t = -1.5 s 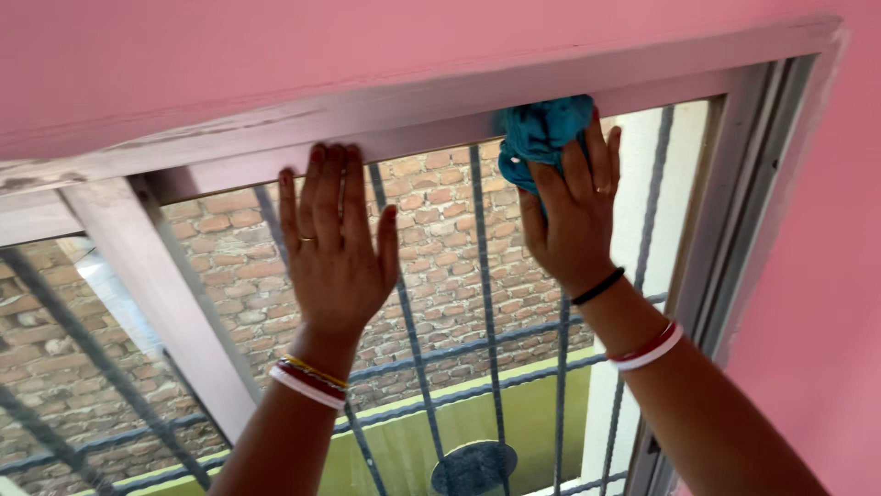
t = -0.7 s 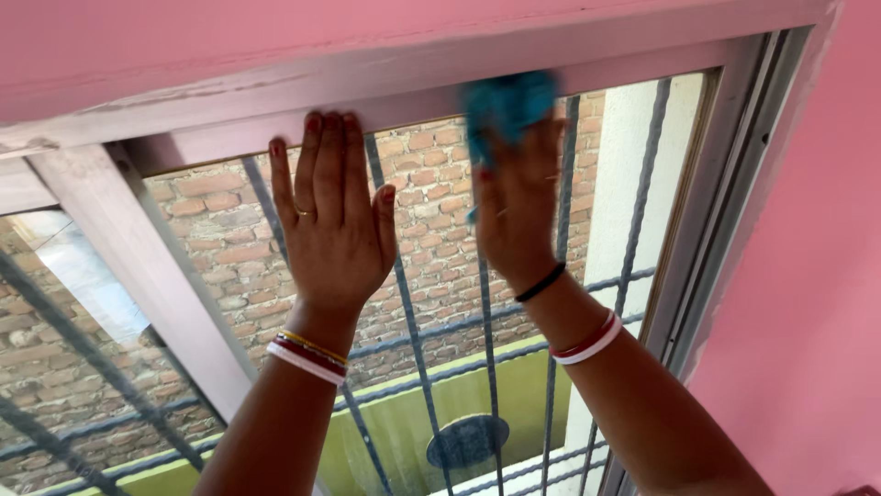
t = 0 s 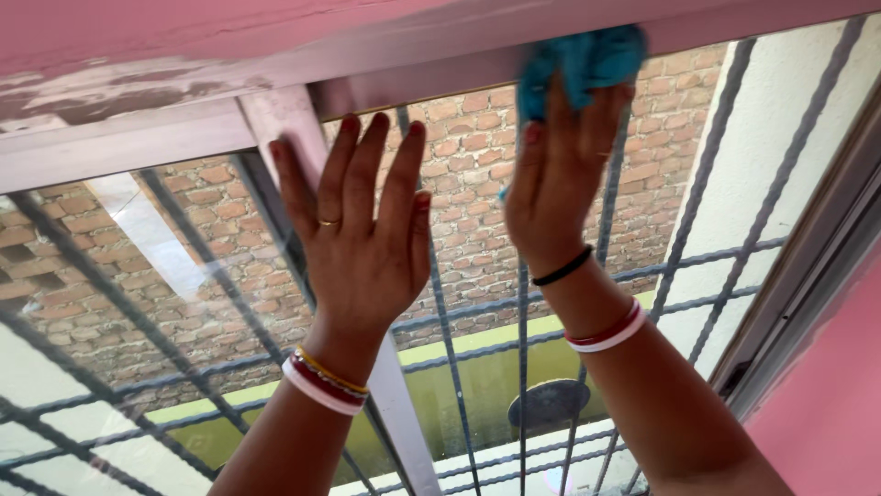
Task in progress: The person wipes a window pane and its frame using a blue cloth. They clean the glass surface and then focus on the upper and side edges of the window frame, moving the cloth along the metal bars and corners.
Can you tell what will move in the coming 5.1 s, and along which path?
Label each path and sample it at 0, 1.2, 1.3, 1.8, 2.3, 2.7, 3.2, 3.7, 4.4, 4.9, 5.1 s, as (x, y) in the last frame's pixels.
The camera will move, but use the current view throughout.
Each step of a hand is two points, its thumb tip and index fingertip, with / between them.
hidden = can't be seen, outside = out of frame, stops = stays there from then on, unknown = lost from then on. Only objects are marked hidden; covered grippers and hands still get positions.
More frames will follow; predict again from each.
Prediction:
blue cloth: (578, 69) (455, 232) (506, 202) (441, 207) (676, 104) (515, 193) (768, 128) (668, 178) (847, 282) (803, 404) (767, 445)
sliding glass window pane with metal frame: (564, 262) (564, 262) (564, 262) (564, 262) (564, 262) (564, 262) (564, 262) (564, 262) (564, 262) (564, 262) (702, 256)
left hand: (420, 184)/(414, 127) (380, 188)/(356, 136) (379, 187)/(356, 135) (374, 193)/(352, 139) (476, 195)/(453, 138) (475, 195)/(452, 140) (477, 199)/(453, 145) (469, 200)/(433, 150) (790, 250)/(833, 226) (784, 357)/(806, 339) (774, 382)/(788, 369)
right hand: (531, 136)/(552, 75) (463, 262)/(454, 243) (489, 231)/(506, 192) (445, 253)/(435, 218) (618, 152)/(669, 81) (501, 241)/(508, 188) (709, 156)/(770, 101) (629, 222)/(654, 174) outside/(880, 251) (827, 368)/(830, 361) (776, 405)/(790, 388)

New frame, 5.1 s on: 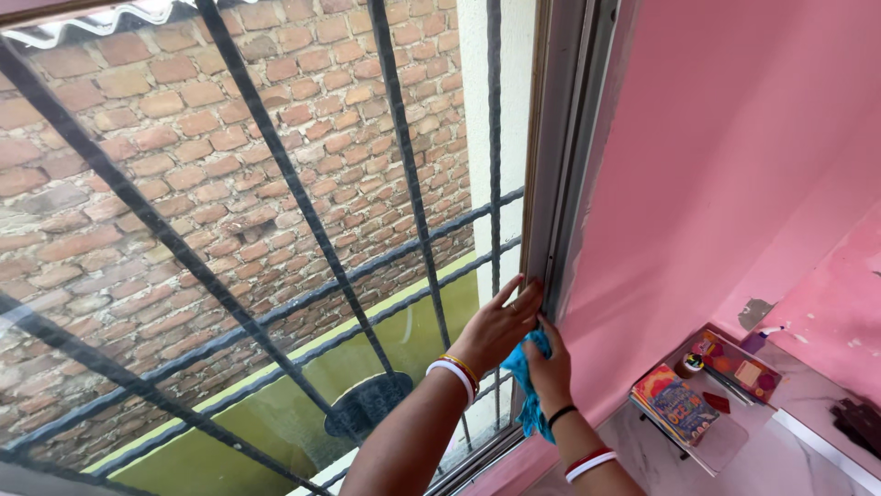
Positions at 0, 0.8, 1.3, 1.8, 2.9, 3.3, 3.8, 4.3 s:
blue cloth: (529, 379) (518, 392) (488, 416) (475, 422) (449, 431) (426, 358) (343, 192) (279, 42)
sliding glass window pane with metal frame: (303, 241) (301, 239) (249, 256) (219, 267) (200, 282) (160, 318) outside outside
left hand: (514, 325)/(524, 309) (515, 347)/(528, 327) (466, 376)/(486, 343) (455, 380)/(469, 349) (415, 405)/(430, 373) (374, 384)/(402, 356) (246, 233)/(224, 181) (236, 131)/(216, 47)
right hand: (531, 340)/(540, 320) (513, 353)/(528, 335) (476, 365)/(483, 353) (465, 369)/(468, 361) (431, 395)/(451, 385) (446, 315)/(451, 316) (366, 179)/(362, 163) outside/(322, 6)

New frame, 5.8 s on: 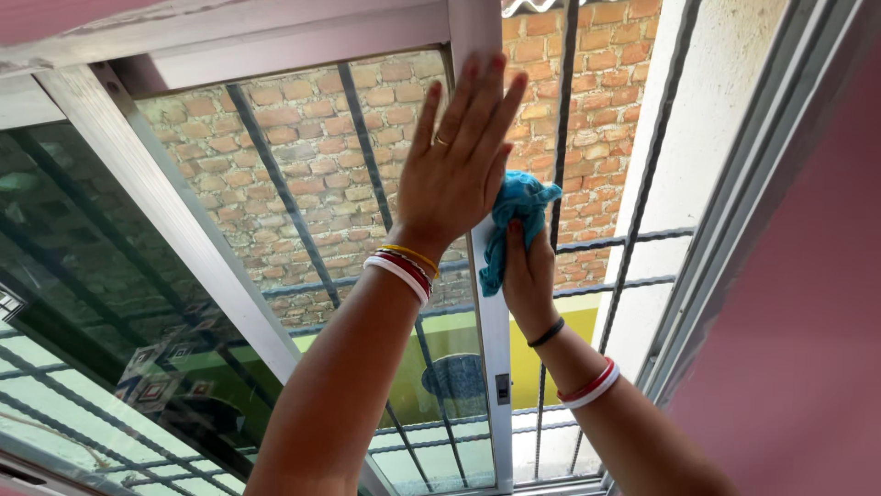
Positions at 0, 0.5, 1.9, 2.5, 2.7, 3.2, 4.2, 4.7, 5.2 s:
blue cloth: (515, 218) (542, 231) (557, 292) (532, 37) (551, 81) (497, 95) (437, 117) (448, 152) (260, 215)
sliding glass window pane with metal frame: (110, 331) (110, 331) (110, 331) (110, 331) (110, 331) (110, 331) (110, 331) (110, 331) outside
left hand: (504, 135)/(513, 76) (509, 175)/(498, 124) (538, 232)/(543, 184) (455, 166)/(485, 108) (469, 165)/(478, 108) (324, 160)/(303, 105) (327, 161)/(325, 108) (356, 164)/(332, 110) (215, 290)/(171, 268)
right hand: (515, 222)/(507, 202) (537, 242)/(532, 220) (553, 312)/(556, 298) (525, 49)/(534, 38) (531, 110)/(543, 91) (412, 99)/(412, 50) (403, 165)/(392, 142) (424, 188)/(423, 167) (254, 268)/(186, 254)

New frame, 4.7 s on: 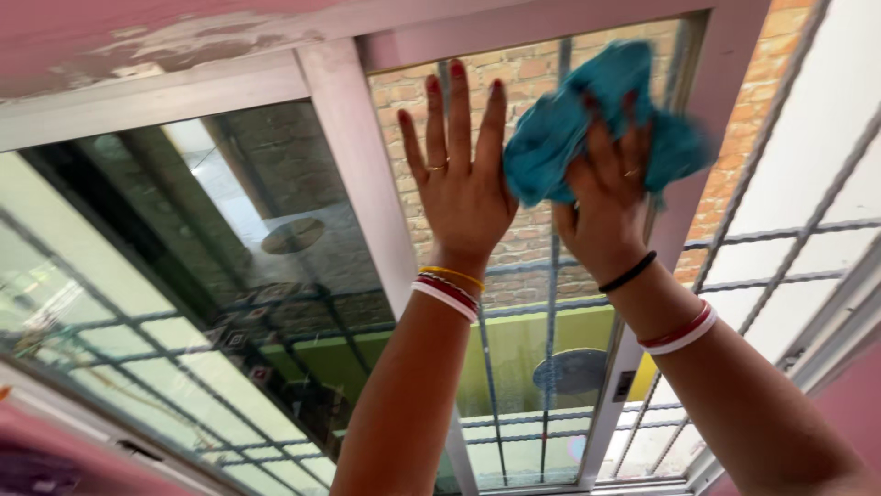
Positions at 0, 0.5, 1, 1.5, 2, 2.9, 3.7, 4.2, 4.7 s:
blue cloth: (592, 124) (407, 186) (478, 193) (561, 182) (625, 183) (200, 272) outside (37, 239) (29, 142)
sliding glass window pane with metal frame: (220, 289) (191, 320) (212, 329) (278, 294) (331, 283) (360, 309) (360, 309) (360, 309) (333, 329)
left hand: (510, 135)/(495, 77) (363, 260)/(324, 238) (425, 281)/(389, 248) (502, 266)/(474, 229) (544, 267)/(534, 217) (250, 292)/(197, 268) outside (14, 230)/(41, 221) (0, 134)/(52, 125)
right hand: (560, 162)/(560, 140) (392, 241)/(340, 224) (428, 259)/(396, 244) (496, 244)/(480, 220) (544, 224)/(541, 209) (269, 285)/(224, 253) (29, 280)/outside (32, 268)/(10, 178) (89, 253)/(89, 175)

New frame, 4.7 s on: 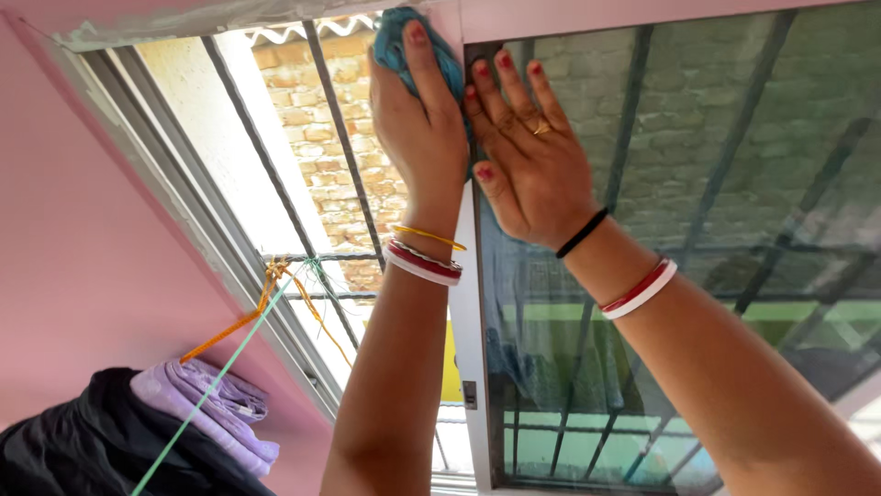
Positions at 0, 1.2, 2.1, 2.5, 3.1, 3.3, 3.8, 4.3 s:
blue cloth: (413, 55) (456, 67) (376, 86) (355, 50) (329, 56) (384, 49) (402, 47) (409, 16)
sliding glass window pane with metal frame: (661, 255) (624, 238) (647, 280) stops
left hand: (415, 42)/(419, 43) (460, 60)/(431, 21) (379, 81)/(387, 91) (368, 59)/(336, 37) outside outside (192, 16)/outside (349, 6)/outside
right hand: (476, 156)/(468, 86) (480, 154)/(509, 75) (412, 168)/(426, 112) (376, 86)/(380, 42) (358, 34)/(384, 24) (449, 13)/outside (453, 10)/outside outside

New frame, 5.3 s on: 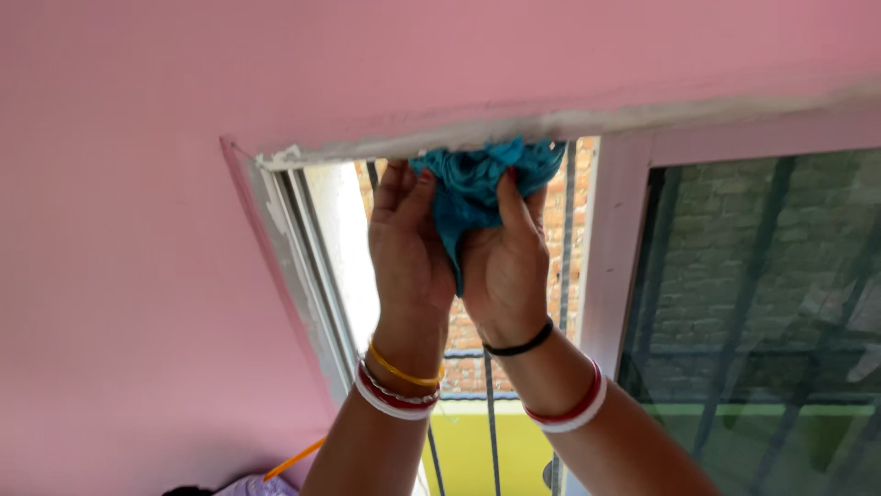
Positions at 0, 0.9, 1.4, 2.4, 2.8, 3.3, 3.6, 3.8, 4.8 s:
blue cloth: (479, 182) (444, 209) (387, 230) (283, 232) (313, 245) (344, 244) (341, 274) (335, 259) (353, 239)
left hand: (426, 182)/(410, 149) (380, 200)/(350, 194) (337, 227)/(303, 212) (279, 257)/(249, 219) (305, 266)/(280, 228) (338, 268)/(306, 229) (327, 303)/(300, 265) (310, 288)/(293, 248) (368, 305)/(327, 241)
right hand: (518, 175)/(511, 140) (468, 213)/(468, 177) (363, 237)/(357, 223) (305, 225)/(289, 224) (336, 228)/(314, 236) (346, 228)/(328, 242) (335, 280)/(324, 268) (339, 264)/(340, 237) (348, 284)/(349, 248)

